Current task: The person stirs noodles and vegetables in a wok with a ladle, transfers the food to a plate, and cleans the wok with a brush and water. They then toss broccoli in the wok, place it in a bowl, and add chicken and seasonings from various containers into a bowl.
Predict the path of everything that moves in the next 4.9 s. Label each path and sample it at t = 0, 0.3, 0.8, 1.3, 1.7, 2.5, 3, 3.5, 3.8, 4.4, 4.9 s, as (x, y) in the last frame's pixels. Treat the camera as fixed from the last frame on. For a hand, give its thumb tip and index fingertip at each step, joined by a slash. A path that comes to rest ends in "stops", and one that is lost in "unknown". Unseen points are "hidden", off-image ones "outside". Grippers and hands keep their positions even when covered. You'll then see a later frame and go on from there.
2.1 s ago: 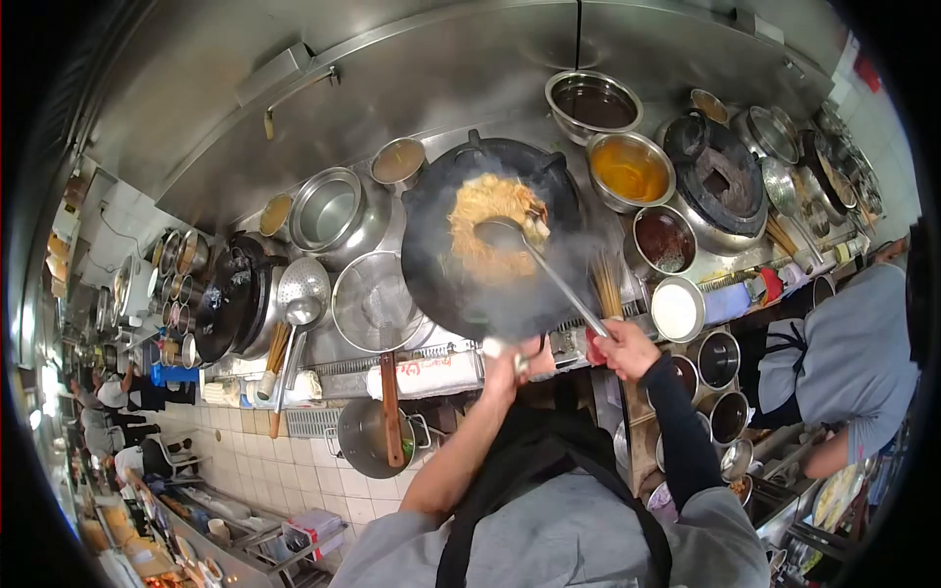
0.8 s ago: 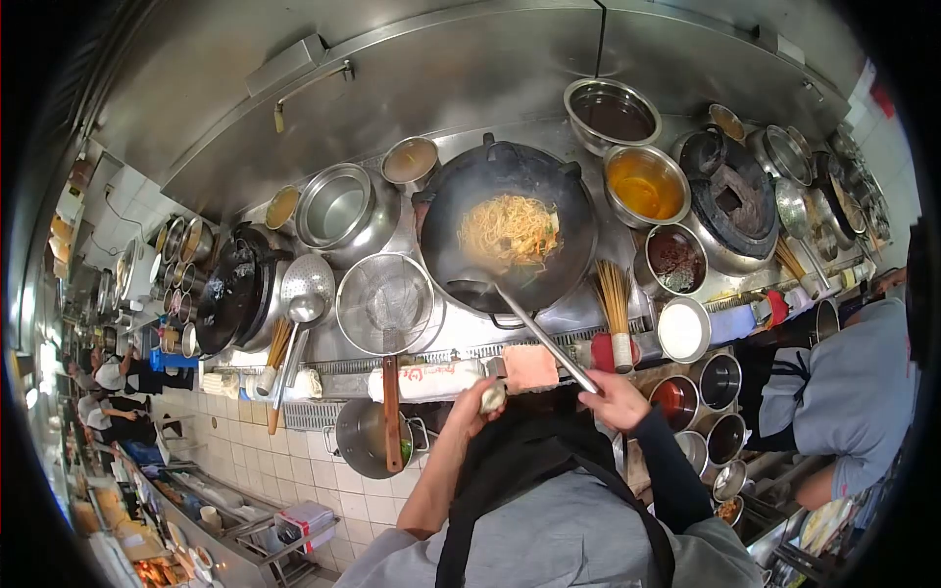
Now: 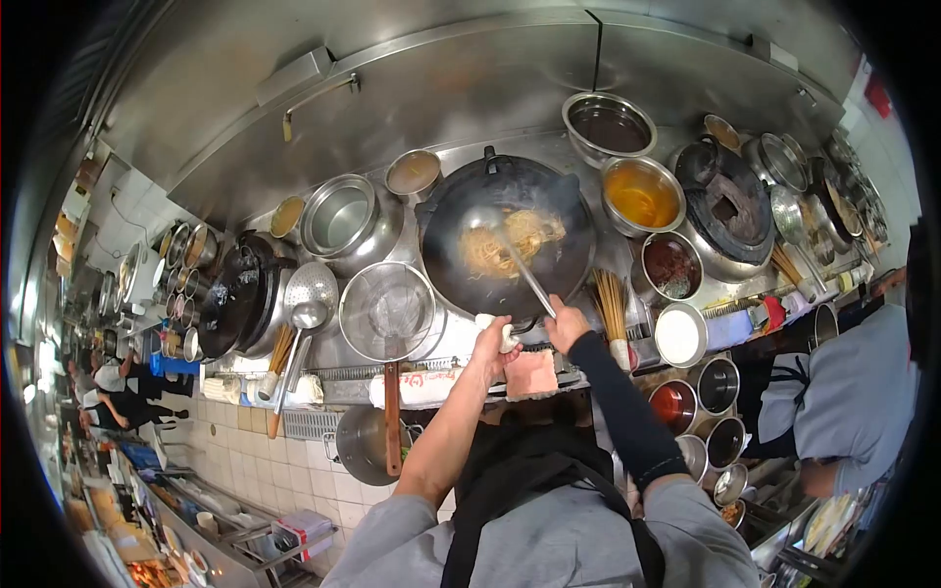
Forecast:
black wok: (507, 244) (502, 256) (507, 296) (509, 275) (508, 244) (516, 237) (507, 263) (498, 265) (492, 293) (494, 280) (510, 341)
long steel ladle: (512, 256) (544, 307) (548, 293) (550, 292) (592, 270) (544, 302) (549, 305) (535, 313) (539, 319) (584, 294) (551, 395)
small white cloth: (498, 331) (503, 341) (507, 401) (508, 380) (501, 331) (504, 326) (505, 356) (493, 353) (486, 374) (473, 354) (467, 424)
stir-fried noodles with vegetables: (509, 241) (504, 264) (508, 232) (512, 229) (509, 247) (525, 246) (517, 251) (501, 258) (490, 265) (495, 264) (521, 331)
left hand: (509, 315)/(511, 325) (515, 334)/(519, 337) (522, 395)/(521, 399) (521, 375)/(524, 380) (514, 322)/(517, 327) (519, 315)/(520, 320) (517, 351)/(521, 356) (505, 347)/(509, 350) (503, 368)/(503, 368) (486, 353)/(489, 353) (482, 423)/(484, 425)
right hand: (552, 321)/(555, 299) (605, 385)/(599, 361) (597, 373)/(598, 349) (600, 374)/(598, 348) (626, 347)/(631, 327) (613, 359)/(606, 333) (597, 374)/(589, 367) (584, 384)/(583, 364) (600, 395)/(597, 377) (606, 381)/(609, 369) (577, 430)/(561, 428)

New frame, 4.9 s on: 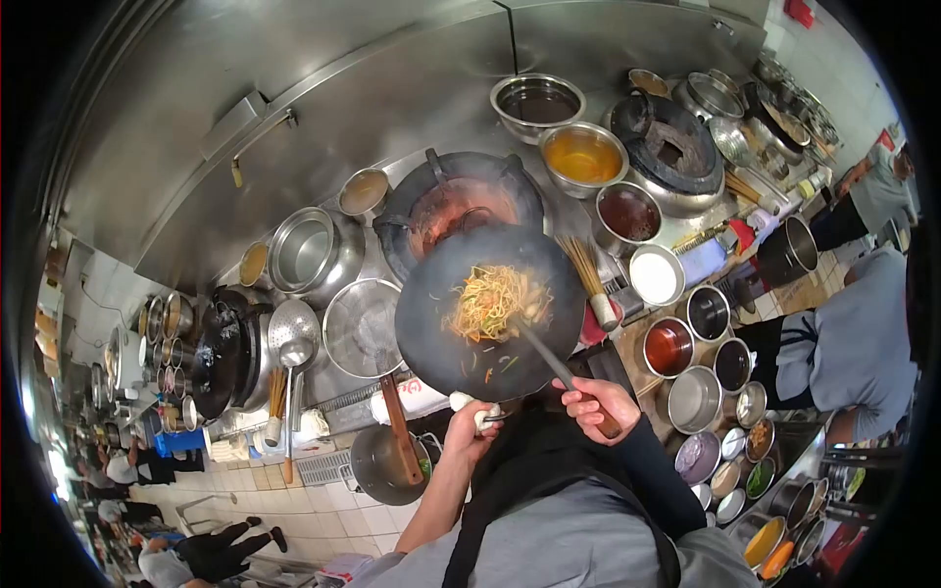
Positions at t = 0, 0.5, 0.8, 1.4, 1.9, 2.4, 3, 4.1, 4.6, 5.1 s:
black wok: (490, 312) (529, 383) (573, 449) (624, 573) outside outside outside outside outside outside
long steel ladle: (544, 353) (570, 440) (604, 501) outside outside outside outside outside outside outside
small white cloth: (472, 409) (479, 468) (490, 511) (532, 566) outside outside outside outside outside outside
stir-fried noodles with vegetables: (498, 301) (555, 408) (606, 488) outside hidden outside stops
left hand: (486, 404)/(489, 406) (493, 468)/(496, 471) (500, 517)/(503, 520) (532, 576)/(529, 575) outside outside outside outside outside outside
right hand: (579, 380)/(563, 382) (588, 495)/(578, 489) (590, 577)/(588, 561) outside outside outside outside outside outside outside

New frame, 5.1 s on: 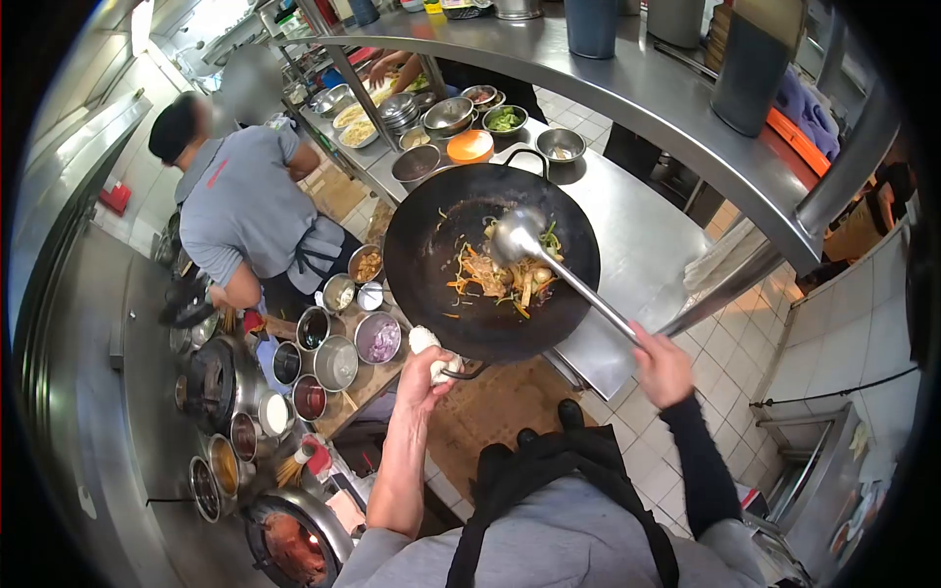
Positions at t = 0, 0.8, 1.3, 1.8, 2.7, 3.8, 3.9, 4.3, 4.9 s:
black wok: (491, 262) (487, 233) (481, 220) (475, 211) (458, 204) (470, 219) (473, 215) (477, 213) (467, 209)
long steel ladle: (570, 279) (596, 304) (597, 303) (546, 255) (538, 249) (547, 249) (551, 273) (567, 267) (589, 302)
small white cloth: (432, 351) (434, 316) (451, 316) (449, 315) (438, 308) (430, 311) (431, 305) (440, 306) (450, 306)
left hand: (445, 354)/(450, 359) (452, 323)/(455, 317) (471, 315)/(466, 309) (465, 309)/(464, 302) (454, 305)/(454, 302) (447, 309)/(446, 311) (450, 305)/(450, 309) (460, 303)/(455, 302) (475, 304)/(463, 303)
right hand: (637, 353)/(634, 322) (638, 380)/(640, 353) (640, 376)/(643, 353) (591, 332)/(592, 305) (591, 331)/(591, 305) (599, 324)/(597, 298) (601, 346)/(600, 319) (610, 344)/(610, 316) (639, 376)/(641, 353)

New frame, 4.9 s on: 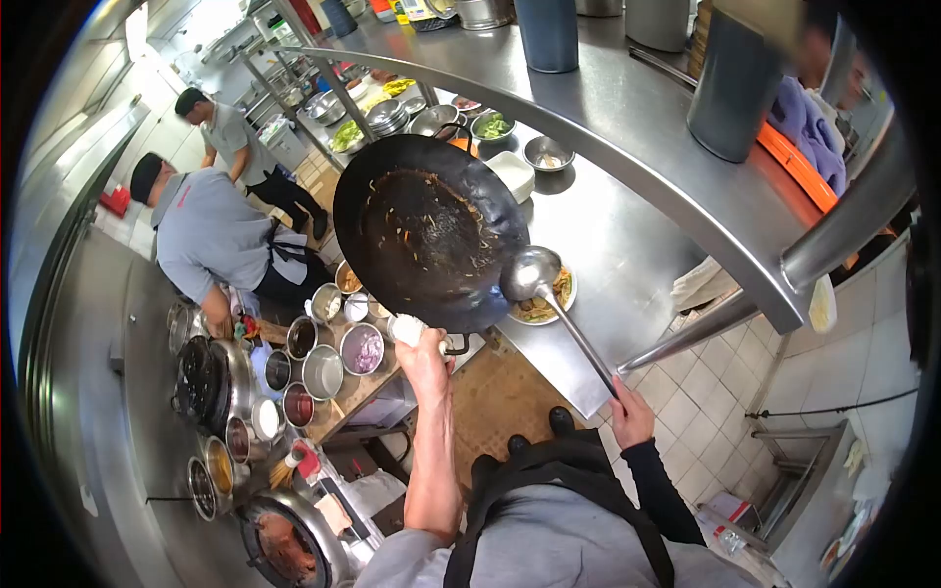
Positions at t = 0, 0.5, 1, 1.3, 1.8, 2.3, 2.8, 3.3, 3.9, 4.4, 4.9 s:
black wok: (431, 234) (385, 363) (301, 566) (309, 570) (292, 543) (299, 543) (295, 544) (287, 542) stops
long steel ladle: (566, 323) (576, 305) (595, 309) (578, 328) (270, 492) (225, 543) outside outside outside (240, 587) outside
small white cloth: (415, 332) (369, 473) outside outside (318, 557) (311, 545) (306, 543) (518, 506) (488, 524) (476, 550) (442, 547)
left hand: (439, 331)/(427, 328) (371, 466)/(377, 469) (309, 584)/(319, 583) outside/(311, 587) (307, 553)/(312, 549) (305, 538)/(307, 538) (297, 549)/(302, 540) (497, 508)/(509, 502) (474, 521)/(481, 520) (463, 545)/(471, 545) (471, 535)/(486, 534)
right hand: (615, 401)/(617, 378) (604, 397)/(607, 404) (618, 404)/(627, 404) (567, 421)/(576, 425) (328, 499)/(328, 489) (245, 519)/(246, 519) outside/(274, 587) outside (237, 579)/(243, 582) (255, 566)/(248, 561) outside

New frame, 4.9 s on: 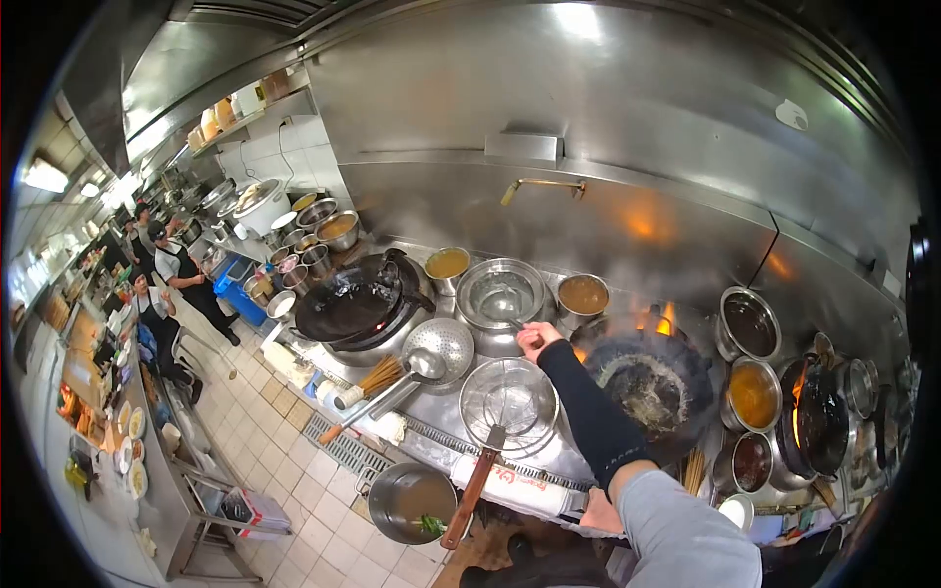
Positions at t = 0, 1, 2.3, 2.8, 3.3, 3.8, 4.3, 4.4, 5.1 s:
long steel ladle: (515, 316) (579, 415) hidden hidden hidden (530, 471) (497, 463) stops
small white cloth: (469, 563) (544, 568) outside outside outside (583, 529) (567, 523) (573, 500) (611, 460)
bamboo wok brush: (692, 473) (692, 473) (692, 473) (692, 473) (692, 473) (692, 473) (710, 468) (681, 446) (606, 395)
left hand: (449, 581)/(439, 579) (547, 573)/(555, 560) outside outside outside (597, 538)/(592, 532) (566, 536)/(556, 519) (588, 515)/(573, 510) (627, 461)/(624, 464)
right hand: (525, 323)/(526, 330) (590, 509)/(603, 485) outside unknown

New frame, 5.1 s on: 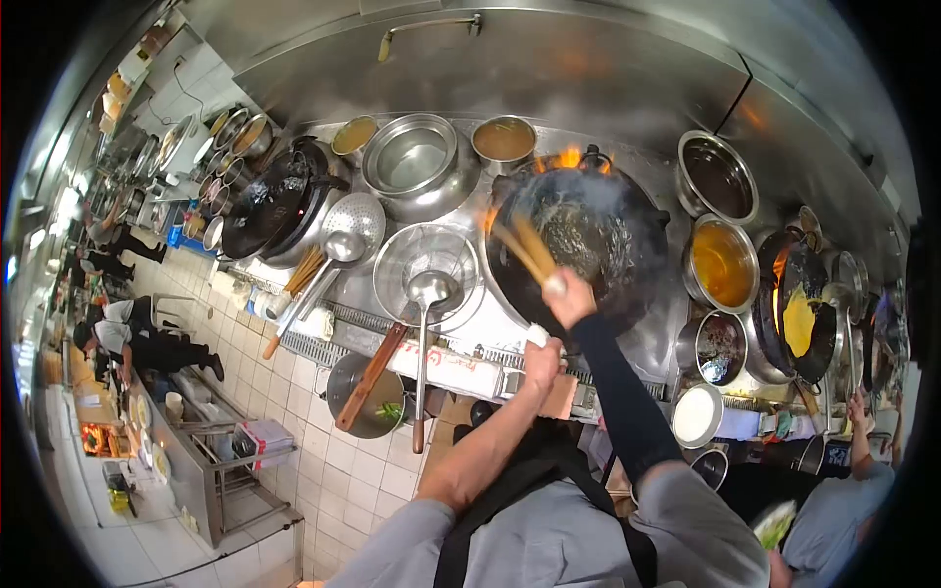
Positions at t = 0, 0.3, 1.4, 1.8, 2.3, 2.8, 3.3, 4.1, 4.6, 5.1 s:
small white cloth: (540, 338) (549, 340) (383, 390) (392, 393) (427, 393) (545, 357) (533, 340) (487, 418) (435, 405) (461, 396)
bamboo wok brush: (535, 256) (564, 237) (544, 272) (552, 232) (530, 253) (578, 297) (609, 302) (556, 240) (568, 242) (570, 241)
left hand: (558, 339)/(556, 342) (568, 336)/(566, 343) (394, 387)/(397, 385) (399, 391)/(404, 389) (445, 387)/(447, 387) (546, 334)/(562, 353) (550, 335)/(549, 340) (503, 415)/(500, 423) (449, 401)/(448, 408) (474, 390)/(475, 396)
right hand: (552, 287)/(559, 269) (578, 254)/(584, 252) (553, 307)/(561, 293) (554, 263)/(562, 265) (546, 290)/(553, 280) (596, 329)/(600, 326) (623, 343)/(627, 333) (559, 276)/(566, 273) (569, 276)/(573, 276) (571, 272)/(580, 272)

